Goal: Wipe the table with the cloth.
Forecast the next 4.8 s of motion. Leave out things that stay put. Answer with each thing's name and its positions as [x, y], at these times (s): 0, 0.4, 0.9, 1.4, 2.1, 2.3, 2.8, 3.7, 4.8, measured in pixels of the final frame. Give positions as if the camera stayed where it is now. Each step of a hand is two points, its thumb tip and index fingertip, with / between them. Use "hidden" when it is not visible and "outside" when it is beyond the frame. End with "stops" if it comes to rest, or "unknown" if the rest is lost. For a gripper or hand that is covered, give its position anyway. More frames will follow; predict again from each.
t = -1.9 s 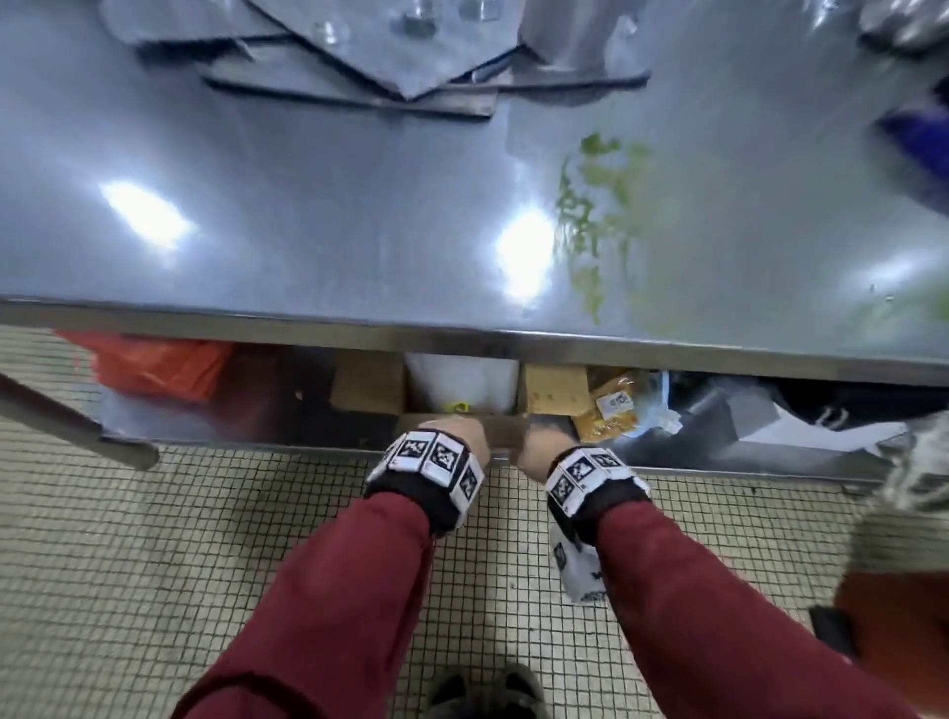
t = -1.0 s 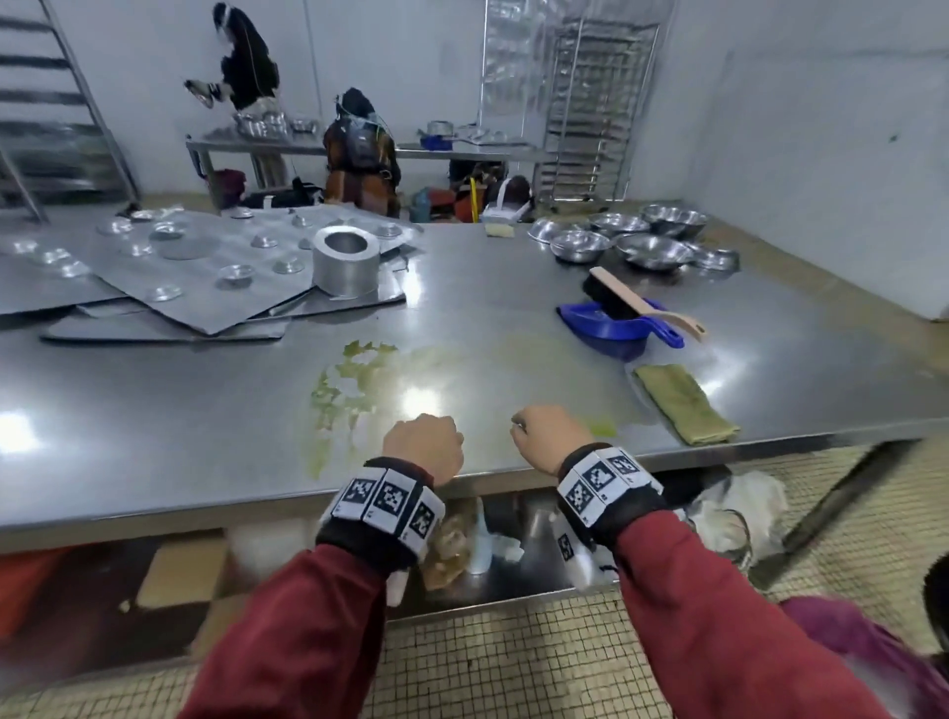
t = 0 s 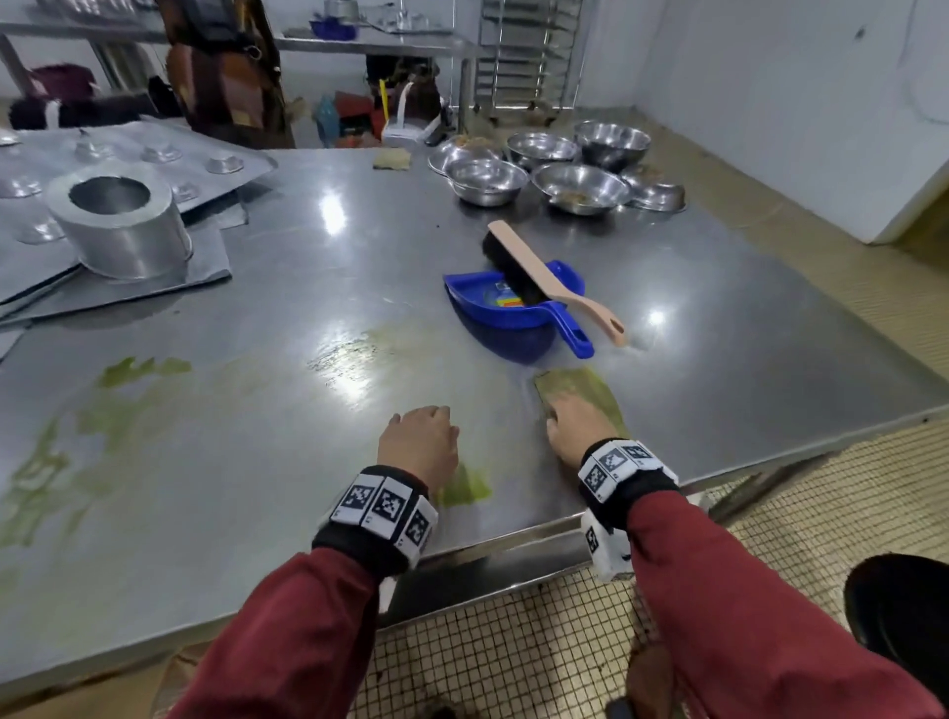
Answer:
olive green cloth: [581, 403] [578, 412] [514, 425] [495, 448] [444, 474] [423, 475] [331, 490] [188, 524] [64, 534]
left hand: [453, 421]/[448, 406] [452, 413]/[445, 404] [394, 420]/[384, 406] [116, 517]/[121, 476] outside outside outside outside outside
right hand: [549, 417]/[546, 392] [558, 413]/[558, 384] [507, 399]/[513, 376] [479, 448]/[496, 431] [408, 463]/[439, 437] [393, 479]/[413, 437] [297, 489]/[323, 446] [152, 527]/[198, 474] [28, 542]/[91, 484]

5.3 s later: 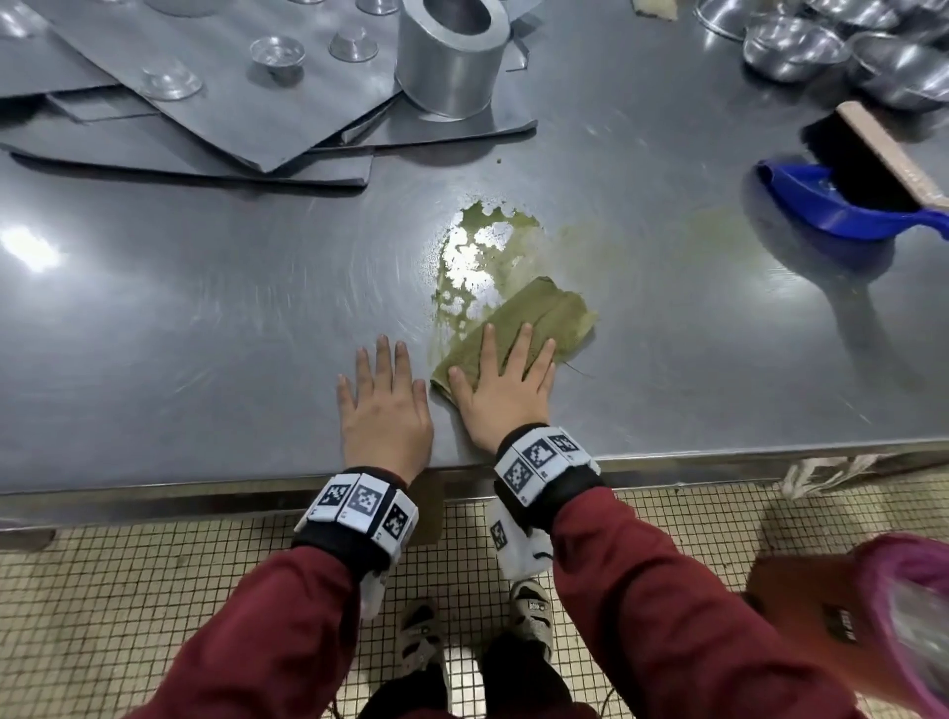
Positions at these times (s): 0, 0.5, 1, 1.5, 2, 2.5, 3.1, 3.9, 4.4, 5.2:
olive green cloth: [515, 338] [507, 314] [502, 308] [498, 290] [491, 287] [489, 258] [487, 253] [543, 240] [538, 254] [438, 264]
left hand: [419, 377]/[397, 337] [416, 376]/[395, 334] [417, 379]/[394, 336] [419, 375]/[399, 336] [383, 357]/[352, 321] [384, 355]/[347, 318] [382, 358]/[349, 324] [385, 358]/[348, 322] [386, 359]/[346, 324] [383, 361]/[351, 332]
right hand: [453, 367]/[491, 323] [446, 346]/[482, 305] [428, 325]/[487, 282] [418, 303]/[482, 270] [442, 319]/[423, 282] [458, 291]/[430, 266] [472, 253]/[446, 232] [512, 239]/[510, 207] [498, 262]/[495, 226] [412, 288]/[383, 256]

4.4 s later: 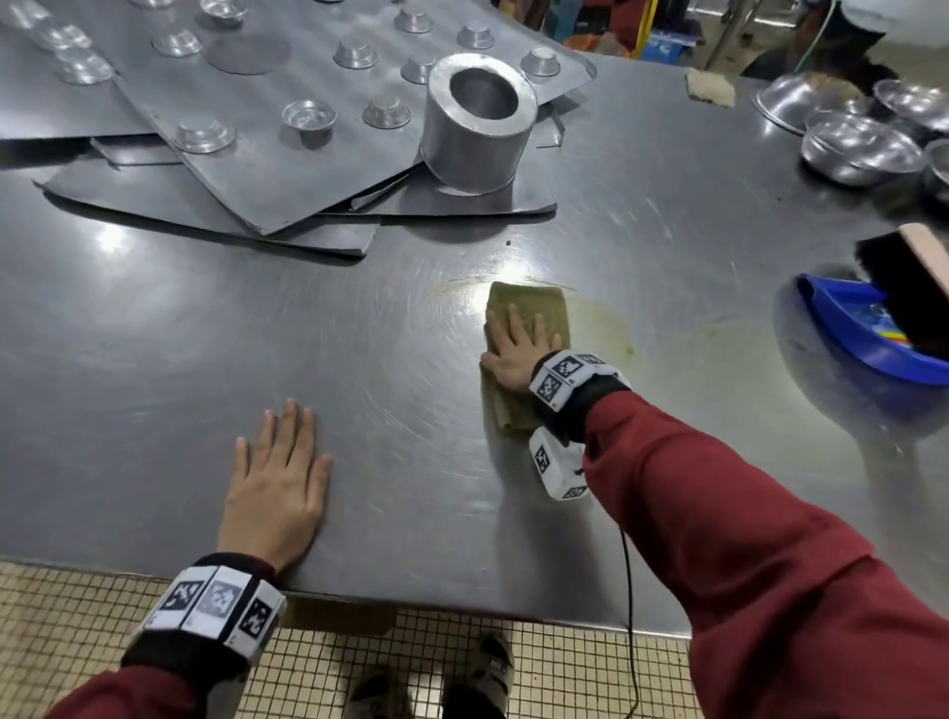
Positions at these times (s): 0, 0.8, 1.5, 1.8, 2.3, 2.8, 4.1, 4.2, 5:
olive green cloth: [526, 353] [416, 351] [501, 314] [501, 328] [427, 319] [482, 327] [571, 383] [520, 409] [581, 406]
left hand: [325, 460]/[301, 408] [325, 459]/[307, 415] [324, 458]/[302, 409] [327, 459]/[303, 413] [326, 454]/[307, 418] [322, 459]/[302, 414] [391, 459]/[368, 411] [446, 484]/[425, 422] [458, 481]/[428, 427]
right hand: [480, 357]/[487, 315] [382, 374]/[361, 335] [451, 324]/[455, 284] [469, 332]/[480, 291] [406, 324]/[397, 290] [459, 332]/[457, 304] [552, 378]/[553, 341] [506, 416]/[499, 377] [567, 419]/[559, 373]

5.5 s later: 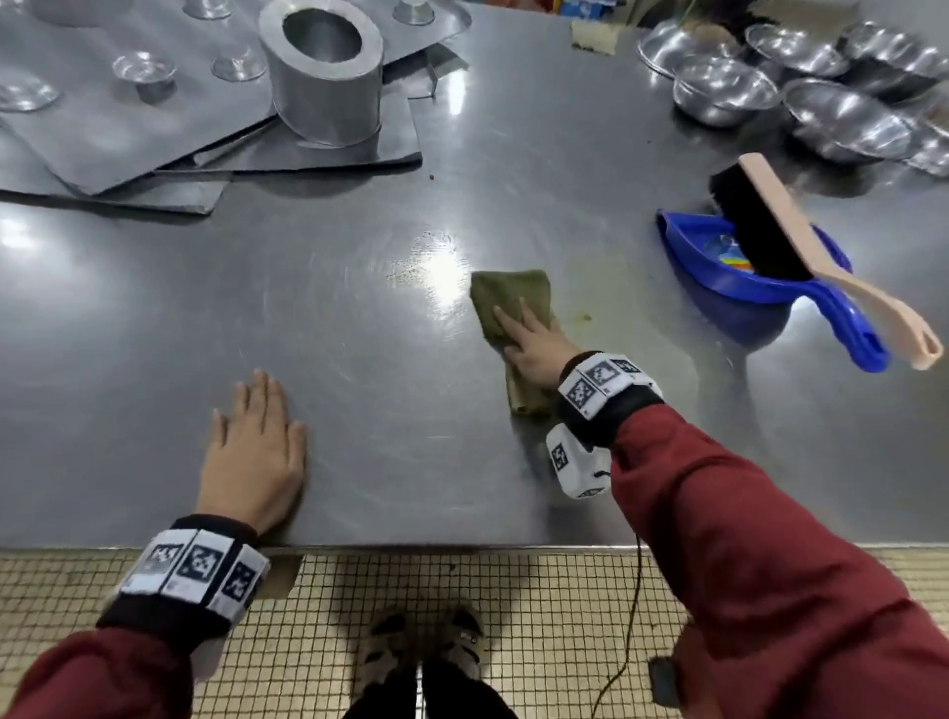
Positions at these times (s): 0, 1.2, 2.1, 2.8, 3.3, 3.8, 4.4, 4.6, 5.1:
olive green cloth: [517, 335] [617, 296] [648, 321] [699, 360] [683, 416] [758, 441] [771, 427] [769, 441] [690, 422]
left hand: [298, 417]/[275, 381] [493, 430]/[466, 393] [496, 435]/[467, 378] [501, 435]/[463, 383] [492, 433]/[465, 383] stops
right hand: [506, 345]/[498, 305] [589, 289]/[610, 262] [629, 350]/[626, 304] [703, 384]/[694, 345] [653, 413]/[670, 360] [741, 432]/[753, 395] [791, 404]/[786, 371] [745, 421]/[778, 388] [645, 434]/[662, 417]

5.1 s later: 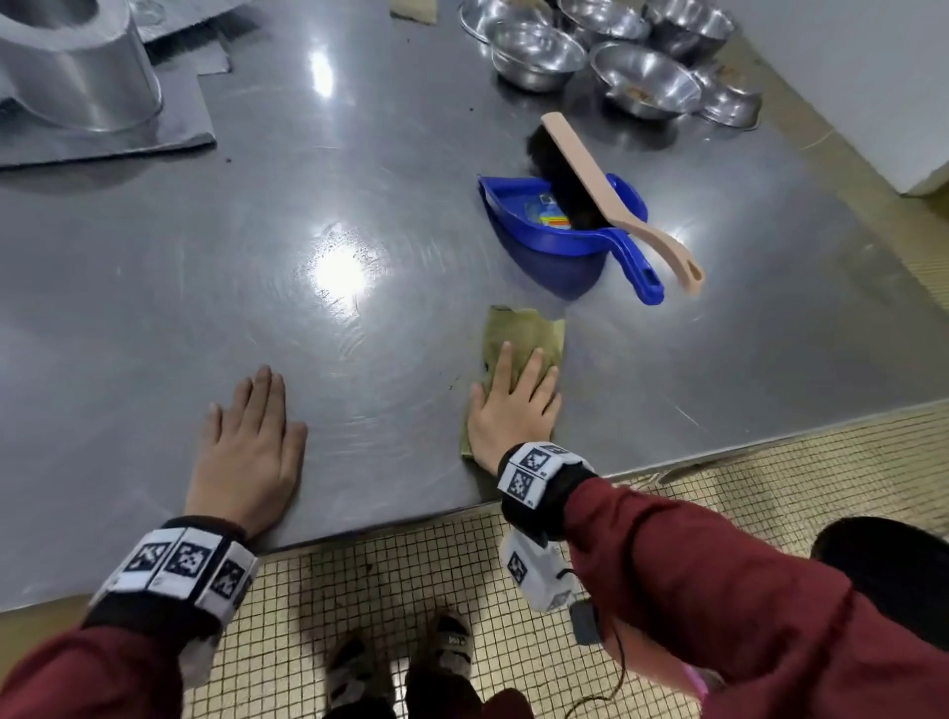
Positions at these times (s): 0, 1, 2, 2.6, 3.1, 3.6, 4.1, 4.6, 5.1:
olive green cloth: [515, 378] [510, 365] [596, 379] [565, 388] [554, 363] [414, 306] [345, 303] [478, 280] [393, 231]
right hand: [471, 397]/[495, 377] [452, 375]/[495, 352] [596, 373]/[606, 345] [538, 365]/[568, 331] [521, 343]/[540, 339] [385, 295]/[411, 260] [348, 272]/[328, 250] [454, 269]/[474, 241] [362, 220]/[383, 194]

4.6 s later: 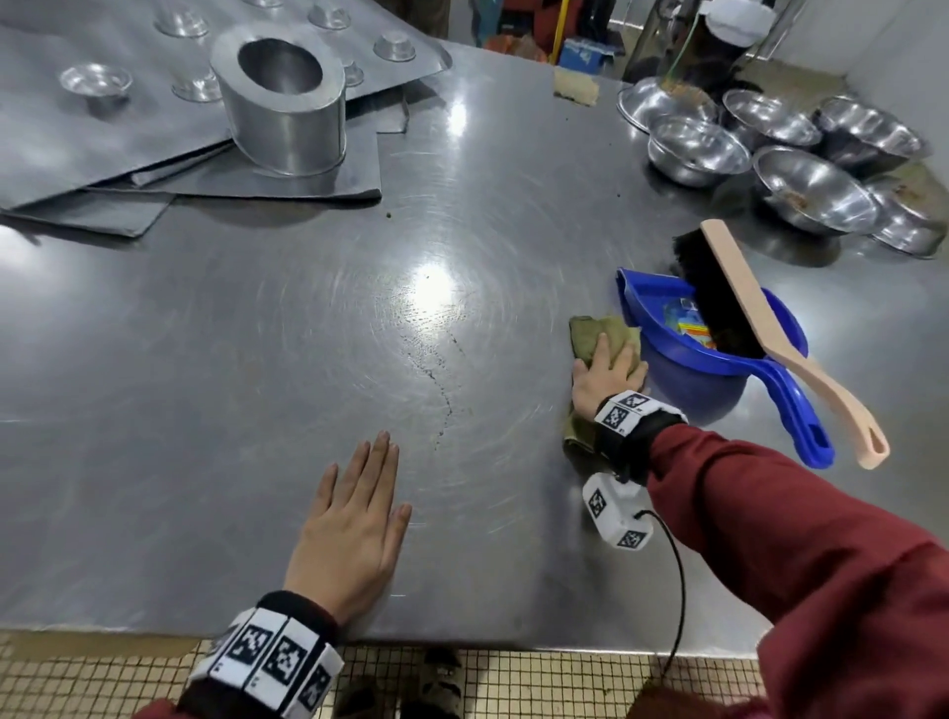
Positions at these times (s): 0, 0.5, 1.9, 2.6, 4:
olive green cloth: [601, 378] [524, 309] [515, 379] [324, 352] [400, 428]
left hand: [400, 498]/[384, 452] [401, 497]/[388, 451] [228, 533]/[197, 472] [221, 524]/[201, 474] [82, 493]/[63, 440]
right hand: [579, 363]/[604, 336] [497, 294]/[521, 271] [482, 372]/[517, 336] [309, 361]/[296, 320] [365, 431]/[406, 383]

